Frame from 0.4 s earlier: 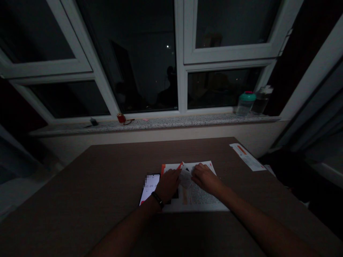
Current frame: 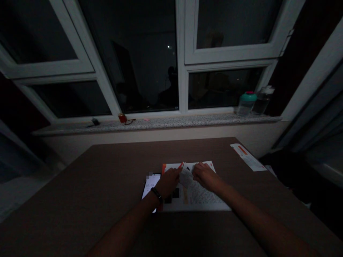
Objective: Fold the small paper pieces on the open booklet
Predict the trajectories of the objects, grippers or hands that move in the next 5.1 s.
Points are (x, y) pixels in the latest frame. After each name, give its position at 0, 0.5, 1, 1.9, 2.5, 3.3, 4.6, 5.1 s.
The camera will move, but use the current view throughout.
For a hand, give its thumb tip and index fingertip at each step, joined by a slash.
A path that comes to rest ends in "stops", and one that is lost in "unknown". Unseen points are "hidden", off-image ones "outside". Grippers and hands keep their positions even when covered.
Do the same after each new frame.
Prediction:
left hand: (177, 178)/(184, 171) (176, 181)/(182, 172) (177, 180)/(184, 170) (178, 182)/(183, 183) (178, 185)/(183, 181) (185, 188)/(190, 185) (192, 189)/(190, 182) (190, 194)/(192, 176)
right hand: (194, 177)/(195, 178) (195, 176)/(195, 178) (194, 176)/(194, 177) (197, 179)/(195, 180) (199, 180)/(191, 176) (192, 178)/(190, 172) (198, 175)/(197, 174) (196, 176)/(192, 165)

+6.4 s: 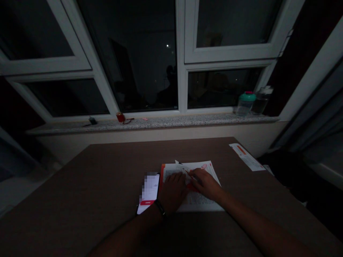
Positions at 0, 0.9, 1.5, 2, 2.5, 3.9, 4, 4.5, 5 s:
left hand: (188, 188)/(187, 177) (186, 189)/(186, 180) (184, 183)/(186, 177) (177, 183)/(185, 175) (177, 183)/(185, 175) (190, 193)/(189, 178) (190, 193)/(189, 178) (189, 190)/(189, 178) (189, 187)/(187, 175)
right hand: (192, 180)/(189, 176) (192, 187)/(190, 182) (193, 183)/(187, 176) (198, 182)/(189, 177) (198, 181)/(188, 178) (193, 192)/(187, 180) (193, 191)/(187, 180) (191, 192)/(187, 180) (191, 180)/(188, 177)

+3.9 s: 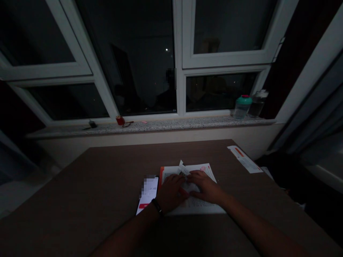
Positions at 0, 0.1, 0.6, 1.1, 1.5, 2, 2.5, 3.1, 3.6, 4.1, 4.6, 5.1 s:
left hand: (188, 196)/(188, 180) (189, 196)/(188, 180) (188, 192)/(188, 180) (187, 190)/(186, 178) (180, 183)/(182, 179) (182, 184)/(186, 170) (189, 193)/(192, 191) (188, 194)/(191, 190) (188, 195)/(192, 192) (195, 202)/(194, 193) (196, 207)/(196, 193) (197, 208)/(196, 193)
right hand: (191, 194)/(185, 182) (192, 193)/(186, 182) (189, 195)/(185, 182) (189, 183)/(186, 180) (190, 186)/(187, 183) (189, 175)/(189, 179) (189, 175)/(189, 178) (193, 182)/(189, 176) (192, 177)/(191, 175) (194, 175)/(192, 174) (195, 175)/(192, 174) (195, 174)/(192, 170)

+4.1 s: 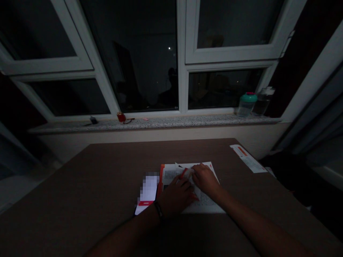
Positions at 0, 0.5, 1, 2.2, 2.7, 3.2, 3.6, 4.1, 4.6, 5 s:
folded printed paper with orange stripe: (189, 180) (189, 179) (190, 179) (188, 178) (186, 176) stops
left hand: (195, 201)/(195, 191) (196, 206)/(196, 192) (197, 208)/(197, 192) (193, 202)/(192, 186) (191, 201)/(192, 186) (193, 200)/(193, 186) (192, 201)/(192, 185) (191, 204)/(192, 186) (191, 205)/(192, 189) (193, 211)/(192, 189)
right hand: (195, 174)/(193, 173) (195, 174)/(193, 173) (196, 173)/(193, 169) (197, 171)/(196, 172) (197, 176)/(192, 177) (197, 177)/(191, 177) (198, 180)/(188, 178) (198, 182)/(186, 176) stops

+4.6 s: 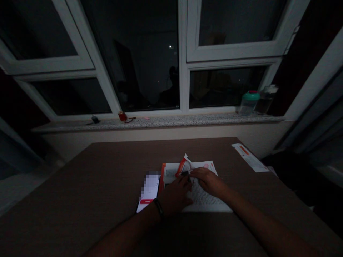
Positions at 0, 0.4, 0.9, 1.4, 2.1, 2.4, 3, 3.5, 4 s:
left hand: (193, 204)/(193, 188) (194, 210)/(194, 188) (194, 210)/(193, 187) (195, 209)/(193, 186) (197, 210)/(195, 194) (194, 203)/(193, 191) stops
right hand: (201, 181)/(188, 176) (202, 181)/(189, 176) (202, 182)/(188, 178) (202, 181)/(188, 178) (196, 180)/(188, 178) (194, 183)/(189, 178) (195, 182)/(188, 179) (194, 182)/(188, 178) (194, 176)/(190, 177)

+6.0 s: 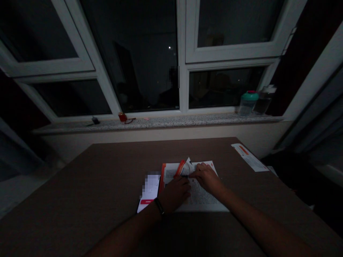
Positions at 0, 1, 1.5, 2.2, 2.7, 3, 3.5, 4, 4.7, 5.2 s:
folded printed paper with orange stripe: (185, 173) (186, 177) (186, 180) (184, 181) stops
left hand: (190, 194)/(191, 192) (181, 181)/(182, 179) (180, 183)/(182, 167) (179, 180)/(177, 171) (179, 178)/(178, 175) (181, 181)/(179, 176) (179, 179)/(179, 174) (176, 178)/(178, 175) (176, 179)/(179, 170) (177, 179)/(179, 167)
right hand: (195, 175)/(189, 176) (194, 182)/(190, 182) (192, 186)/(190, 187) (190, 188)/(189, 188) (189, 188)/(187, 188) stops

